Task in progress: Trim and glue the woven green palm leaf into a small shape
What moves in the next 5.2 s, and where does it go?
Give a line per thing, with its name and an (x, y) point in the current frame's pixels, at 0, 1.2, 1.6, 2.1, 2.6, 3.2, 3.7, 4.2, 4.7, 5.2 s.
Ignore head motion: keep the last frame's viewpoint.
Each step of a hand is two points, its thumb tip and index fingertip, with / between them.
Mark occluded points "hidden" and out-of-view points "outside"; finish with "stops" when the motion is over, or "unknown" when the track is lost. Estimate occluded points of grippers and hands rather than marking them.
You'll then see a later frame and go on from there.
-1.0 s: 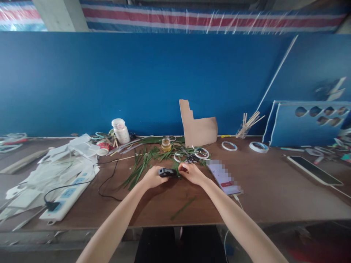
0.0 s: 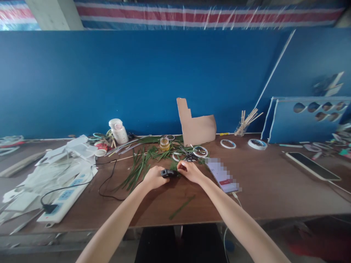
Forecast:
black hot glue gun: (169, 173) (164, 169) (164, 169) (164, 170) (164, 169) (162, 167) (154, 160) (161, 156) stops
left hand: (167, 178)/(164, 180) (165, 175)/(162, 176) (164, 175)/(162, 177) (165, 175)/(163, 177) (165, 175)/(164, 176) (163, 172)/(163, 172) (155, 165)/(154, 163) (162, 162)/(160, 160) stops

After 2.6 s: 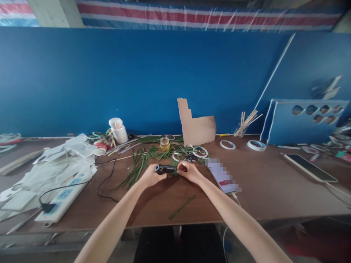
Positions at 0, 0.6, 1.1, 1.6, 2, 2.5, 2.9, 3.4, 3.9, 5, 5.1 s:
black hot glue gun: (165, 169) (162, 167) (154, 160) (161, 156) (162, 156) (162, 157) (162, 157) (161, 156) (161, 154) stops
left hand: (166, 175)/(164, 176) (164, 172)/(163, 172) (156, 165)/(154, 163) (162, 162)/(161, 160) (163, 161)/(162, 159) (163, 161)/(161, 162) (163, 161)/(162, 160) (163, 160)/(161, 160) (161, 159)/(159, 158) (160, 159)/(157, 162) (159, 158)/(157, 160)

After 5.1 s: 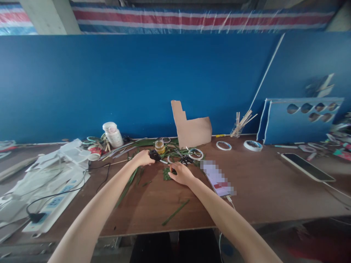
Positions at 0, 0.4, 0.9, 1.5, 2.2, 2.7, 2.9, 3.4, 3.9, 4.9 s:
black hot glue gun: (154, 156) (152, 154) (153, 161) (154, 164) (155, 165) (155, 166) (155, 165) (154, 164) (153, 162) (158, 175)
left hand: (153, 161)/(151, 164) (155, 160)/(153, 161) (158, 166)/(156, 168) (159, 169)/(156, 172) (161, 170)/(156, 174) (161, 171)/(156, 175) (161, 171)/(156, 174) (160, 169)/(157, 171) (158, 167)/(157, 166) (158, 180)/(155, 183)

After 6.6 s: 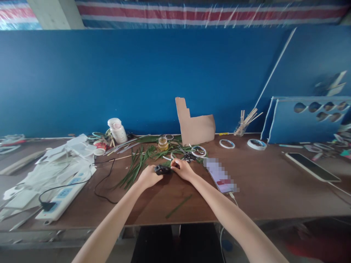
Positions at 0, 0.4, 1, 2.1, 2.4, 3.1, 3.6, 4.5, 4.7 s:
black hot glue gun: (162, 170) (163, 171) (163, 171) (156, 166) (156, 166) (155, 165) (154, 165) (150, 159) (155, 159)
right hand: (172, 168)/(171, 167) (172, 168)/(171, 167) (172, 168)/(171, 167) (173, 169)/(171, 166) (172, 170)/(171, 168) (178, 167)/(176, 165) (174, 169)/(174, 171) (172, 162)/(170, 162) (170, 160)/(170, 160)

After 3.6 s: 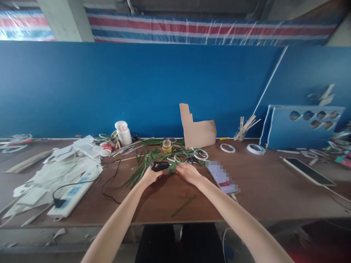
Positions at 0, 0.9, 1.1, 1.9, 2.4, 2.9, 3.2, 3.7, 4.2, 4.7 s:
black hot glue gun: (160, 167) (156, 160) (160, 160) (156, 152) (159, 154) (160, 155) (166, 162) stops
woven green palm leaf piece: (173, 168) (171, 167) (171, 165) (174, 158) (173, 163) (175, 161) (180, 159) stops
left hand: (162, 173)/(159, 176) (166, 168)/(164, 161) (169, 168)/(168, 163) (167, 155)/(163, 155) (169, 158)/(166, 159) (169, 158)/(167, 157) (171, 164)/(168, 165) stops
right hand: (178, 171)/(178, 173) (177, 163)/(175, 164) (175, 161)/(175, 162) (178, 160)/(182, 158) (178, 163)/(181, 161) (180, 163)/(184, 162) (185, 158)/(189, 158) (185, 159)/(188, 160) stops

